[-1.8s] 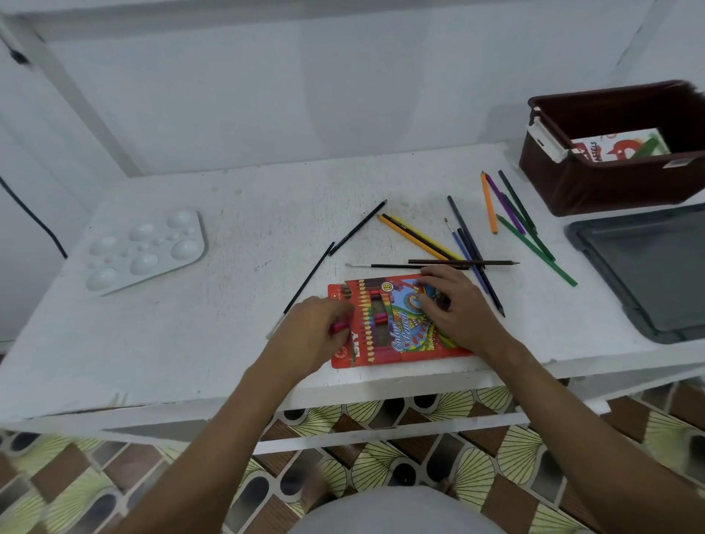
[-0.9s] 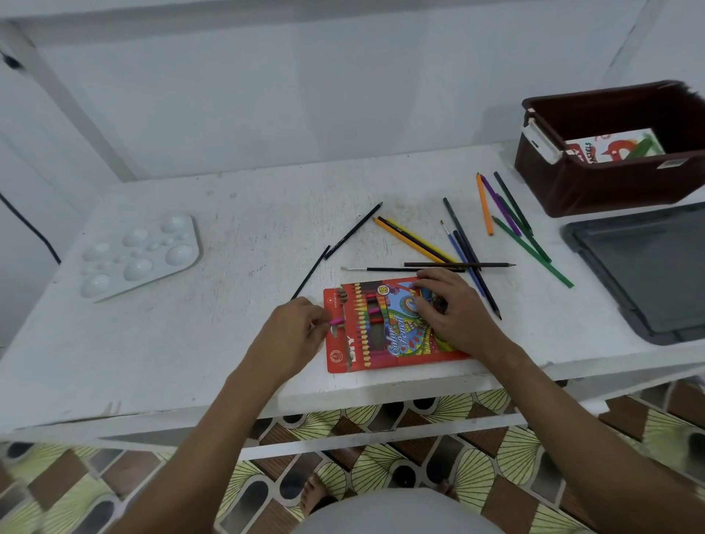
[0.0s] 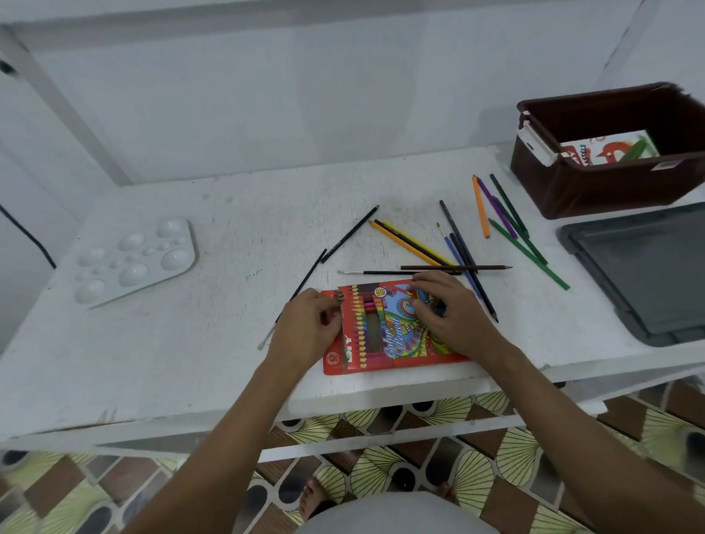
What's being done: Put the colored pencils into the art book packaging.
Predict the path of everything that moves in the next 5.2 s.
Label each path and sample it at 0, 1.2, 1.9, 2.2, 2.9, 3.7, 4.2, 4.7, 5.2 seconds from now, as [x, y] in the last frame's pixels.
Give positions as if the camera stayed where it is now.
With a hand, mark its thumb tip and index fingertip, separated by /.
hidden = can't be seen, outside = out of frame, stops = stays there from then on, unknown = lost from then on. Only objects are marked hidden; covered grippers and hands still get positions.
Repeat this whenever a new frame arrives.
yellow-orange pencil: [405, 246] [407, 246] [401, 249] [372, 177] [344, 248] [311, 331] [310, 317] [311, 331] [294, 309]
black pencil: [351, 233] [351, 233] [351, 233] [351, 233] [364, 217] [290, 297] [288, 283] [295, 289] [294, 298]
left hand: [347, 309]/[342, 300] [364, 222]/[373, 217] [363, 228]/[367, 227] [359, 138]/[362, 138] [362, 223]/[353, 224] [280, 279]/[278, 280] [271, 268]/[278, 260] [285, 285]/[279, 274] [279, 283]/[262, 284]

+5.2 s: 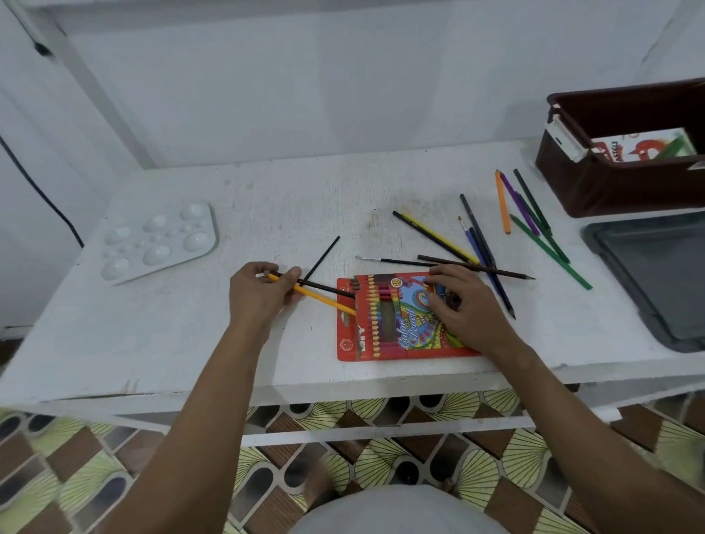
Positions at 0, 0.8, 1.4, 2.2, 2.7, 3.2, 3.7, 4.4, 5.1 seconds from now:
yellow-orange pencil: [312, 294] [369, 317] [389, 307] hidden hidden hidden hidden hidden hidden
black pencil: [312, 284] [359, 304] [390, 300] hidden hidden hidden hidden hidden hidden
yellow and dark pencil pair: [435, 238] [435, 238] [435, 238] [435, 238] [435, 238] [443, 245] [392, 210] [318, 294] [345, 305]
left hand: [297, 269]/[280, 270] [342, 310]/[343, 307] [365, 304]/[362, 288] [368, 305]/[355, 304] [364, 242]/[368, 233] [432, 235]/[439, 230] [380, 218]/[376, 216] [335, 291]/[316, 293] [341, 302]/[346, 296]

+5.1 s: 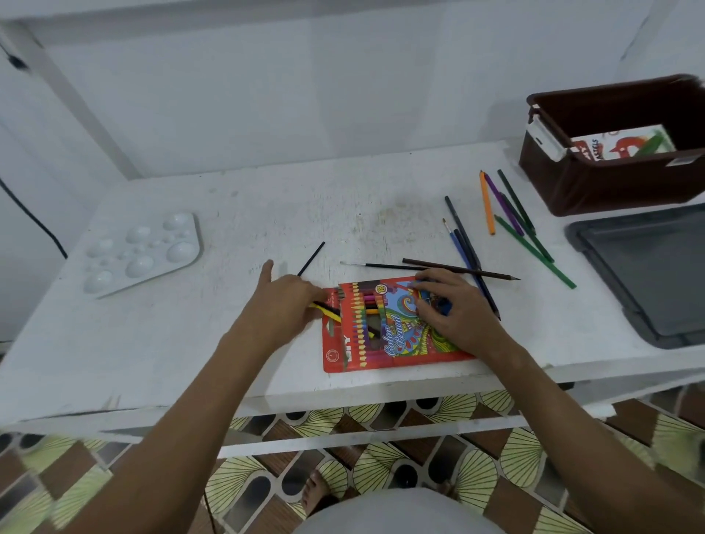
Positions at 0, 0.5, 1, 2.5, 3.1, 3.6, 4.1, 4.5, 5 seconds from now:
red colored pencil box: [397, 324] [397, 323] [395, 324] [396, 321] [401, 324] [412, 340] [413, 341] [414, 330] [414, 319]
yellow and dark pencil pair: [329, 312] [343, 321] [334, 325] [373, 314] hidden hidden hidden hidden hidden
brown and navy pencil pair: [469, 272] [469, 272] [469, 272] [469, 272] [469, 272] [477, 273] [483, 269] [401, 200] [299, 303]
left hand: [326, 309]/[331, 303] [334, 323]/[336, 309] [322, 333]/[320, 316] [352, 326]/[350, 317] [369, 264]/[369, 255] [478, 275]/[480, 273] [479, 264]/[480, 263] [406, 197]/[408, 191] [290, 291]/[287, 290]
right hand: [416, 300]/[414, 281] [417, 300]/[414, 280] [418, 300]/[414, 280] [422, 299]/[420, 282] [427, 305]/[425, 284] [448, 316]/[444, 300] [450, 315]/[445, 300] [443, 304]/[439, 289] [438, 298]/[434, 283]

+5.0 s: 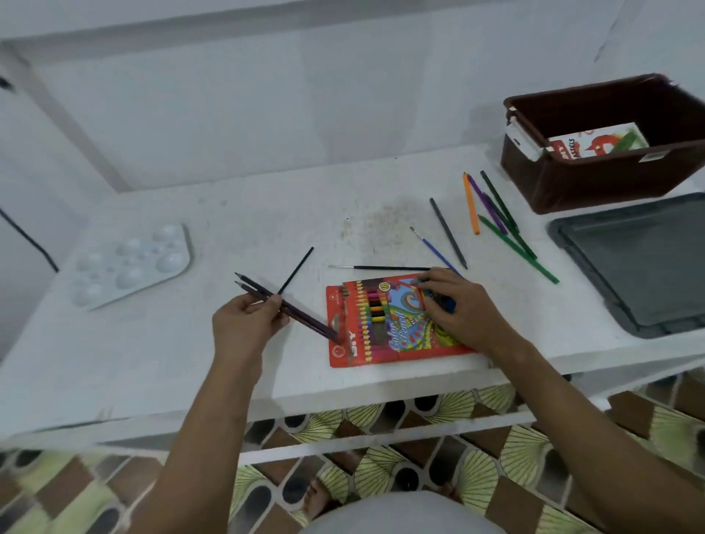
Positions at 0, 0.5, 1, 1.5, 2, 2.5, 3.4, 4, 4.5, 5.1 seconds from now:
brown and navy pencil pair: [287, 308] [318, 323] [330, 333] [353, 330] [377, 329] [377, 327] hidden hidden hidden hidden
bright orange pencil: [471, 203] [471, 203] [471, 203] [471, 203] [471, 203] [471, 203] [470, 198] [473, 176] [496, 172] [469, 250]
left hand: [278, 297]/[275, 296] [318, 315]/[318, 330] [320, 336]/[325, 320] [344, 338]/[342, 317] [352, 333]/[352, 325] [350, 330]/[350, 321] [367, 311]/[356, 288] stops
right hand: [423, 298]/[419, 283] [423, 298]/[419, 283] [422, 299]/[420, 283] [421, 300]/[417, 283] [420, 300]/[417, 282] [420, 300]/[417, 283] [462, 208]/[477, 211] [496, 169]/[495, 158] [494, 118]/[493, 116] [436, 225]/[455, 227]

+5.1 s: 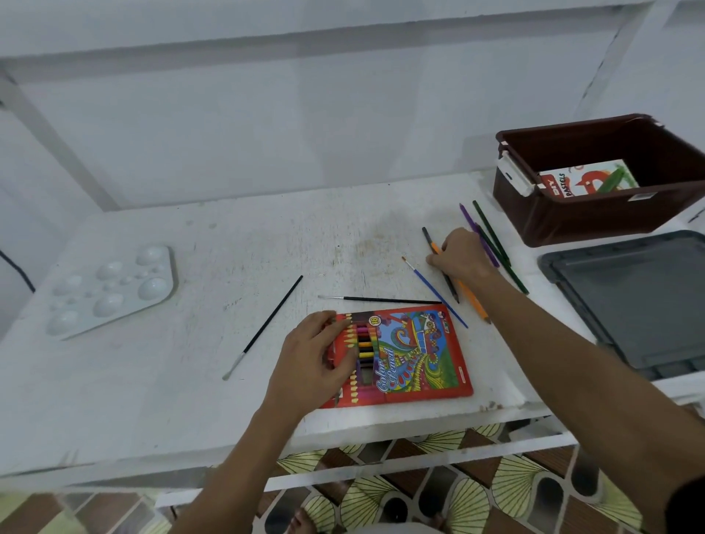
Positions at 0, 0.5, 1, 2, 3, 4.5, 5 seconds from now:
bright orange pencil: [462, 283] [441, 273] [337, 315] [258, 386] [303, 390] [364, 373] hidden
gray pencil: [441, 264] [422, 242] [345, 265] [272, 390] [307, 394] [366, 379] hidden
left hand: [356, 347]/[346, 318] [345, 332]/[335, 309] [337, 307]/[342, 308] [238, 403]/[248, 390] [287, 398]/[286, 373] [342, 379]/[339, 371] [332, 365]/[341, 357]
right hand: [429, 256]/[448, 260] [417, 235]/[422, 241] [342, 272]/[341, 273] [379, 382]/[377, 330] [401, 359]/[398, 326] [412, 347]/[413, 317] [413, 346]/[414, 316]

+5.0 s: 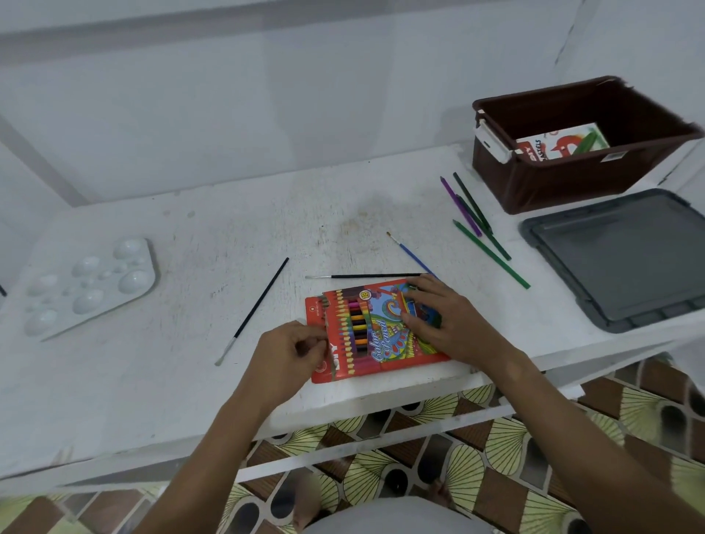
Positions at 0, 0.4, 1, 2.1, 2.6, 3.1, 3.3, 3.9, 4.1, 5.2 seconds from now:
red colored pencil box: [380, 329] [383, 328] [329, 345] [321, 336] stops
green pencil: hidden hidden hidden [494, 253] [488, 246] [491, 279] [482, 279] [423, 232] [421, 242] [400, 251]
purple pencil: [462, 207] [462, 207] [462, 207] [462, 207] [465, 203] [445, 235] [443, 229] [436, 158] [426, 188] [400, 257]
left hand: [325, 341]/[333, 333] [371, 355]/[342, 336] [349, 339]/[300, 330] [336, 325]/[315, 296] stops
right hand: [403, 316]/[403, 288] [382, 306]/[376, 281] [353, 322]/[360, 322] [487, 257]/[491, 250] [471, 227]/[473, 223] [459, 251]/[465, 248] [457, 248]/[459, 249] [420, 210]/[410, 205] [412, 233]/[406, 224] [411, 238]/[412, 237]

